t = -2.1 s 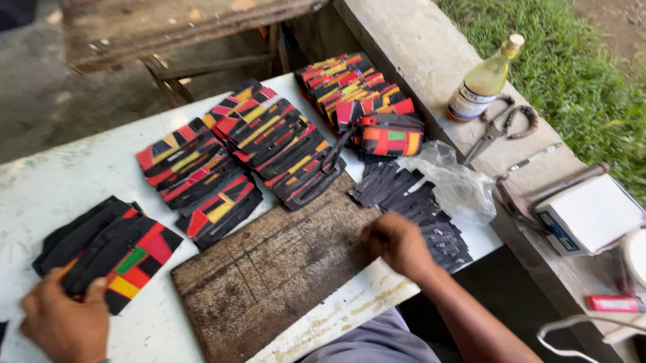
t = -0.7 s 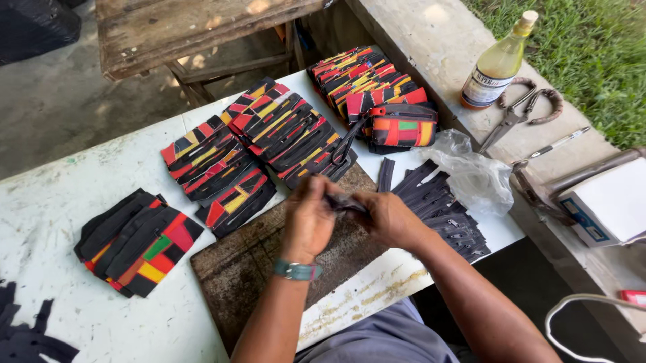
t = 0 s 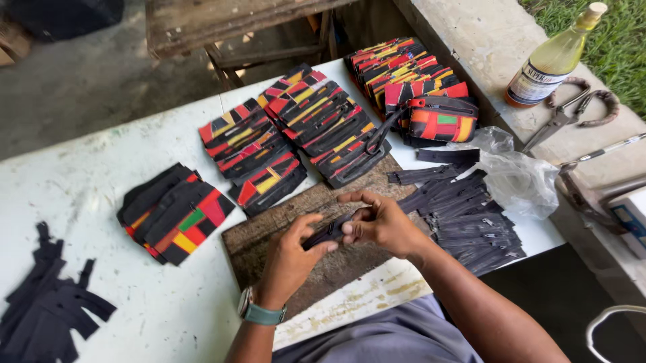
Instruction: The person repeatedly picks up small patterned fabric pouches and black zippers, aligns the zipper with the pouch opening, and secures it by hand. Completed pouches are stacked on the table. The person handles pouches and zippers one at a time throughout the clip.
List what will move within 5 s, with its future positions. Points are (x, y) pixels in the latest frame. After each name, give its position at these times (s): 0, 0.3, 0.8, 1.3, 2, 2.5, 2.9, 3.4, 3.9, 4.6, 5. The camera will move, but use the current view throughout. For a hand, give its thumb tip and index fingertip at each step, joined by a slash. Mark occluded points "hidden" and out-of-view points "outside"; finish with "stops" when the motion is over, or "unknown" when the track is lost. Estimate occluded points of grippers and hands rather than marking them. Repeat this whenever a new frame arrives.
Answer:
black zipper: (329, 232) (319, 238) (332, 232) (338, 233) (347, 231) (341, 230) (319, 220) (304, 220) (339, 252) (343, 241) (341, 242)
left hand: (332, 243)/(319, 219) (309, 238)/(295, 233) (331, 235)/(328, 228) (332, 236)/(333, 229) (338, 237)/(335, 231) (322, 230)/(326, 227) (303, 221)/(305, 216) (288, 215)/(284, 206) (334, 254)/(330, 243) (331, 246)/(328, 241) (319, 249)/(326, 241)
right hand: (345, 226)/(340, 197) (327, 238)/(322, 217) (342, 232)/(334, 218) (350, 230)/(343, 225) (356, 231)/(356, 220) (359, 227)/(355, 218) (365, 222)/(362, 214) (319, 232)/(315, 212) (347, 245)/(350, 242) (357, 245)/(357, 236) (362, 244)/(359, 235)

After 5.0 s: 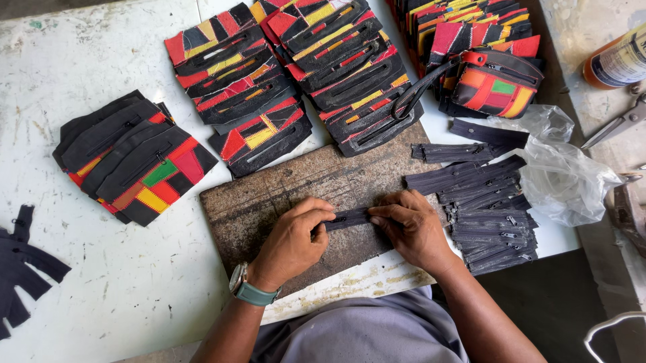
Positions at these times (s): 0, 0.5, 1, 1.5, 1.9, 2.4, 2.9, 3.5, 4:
black zipper: (349, 218) (350, 219) (338, 223) (337, 223) (339, 225) (335, 230) stops
patchwork pouch panel with green and white patches: hidden hidden hidden hidden hidden (220, 92) (343, 281) (343, 269) (346, 268)
patchwork pouch panel with yellow and orange patches: hidden hidden hidden (239, 97) (233, 137) stops
left hand: (323, 226)/(333, 217) (320, 227)/(330, 219) (251, 143)/(243, 115) (229, 112)/(223, 110) (226, 112)/(209, 83) (164, 114)/(165, 109) (304, 284)/(301, 267) (301, 262)/(295, 258) (302, 263)/(296, 258)
right hand: (374, 222)/(372, 211) (375, 220)/(374, 209) (382, 218)/(382, 208) (385, 216)/(385, 206) (385, 219)/(384, 208) (402, 213)/(405, 199) (386, 269)/(378, 254) (382, 246)/(387, 236) (384, 247)/(389, 239)

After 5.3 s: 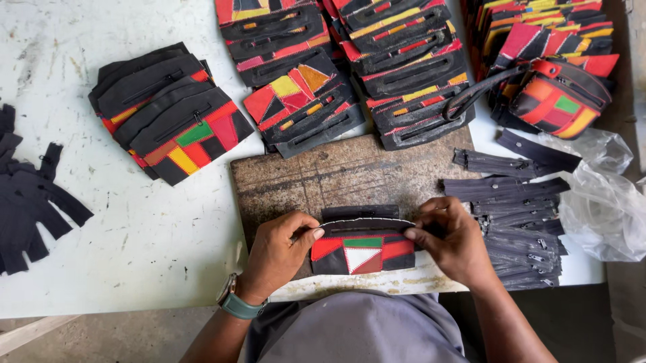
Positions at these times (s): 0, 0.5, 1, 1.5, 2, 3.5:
patchwork pouch panel with green and white patches: (362, 247) (364, 233) (364, 234) (364, 234) (362, 236) (378, 241)
left hand: (321, 231)/(314, 225) (321, 217)/(307, 209) (325, 219)/(308, 218) (324, 234)/(334, 227) (321, 237)/(335, 228) (362, 249)/(376, 230)
right hand: (409, 230)/(424, 210) (411, 213)/(429, 190) (412, 216)/(429, 195) (410, 219)/(424, 204) (408, 223)/(421, 208) (401, 227)/(414, 215)

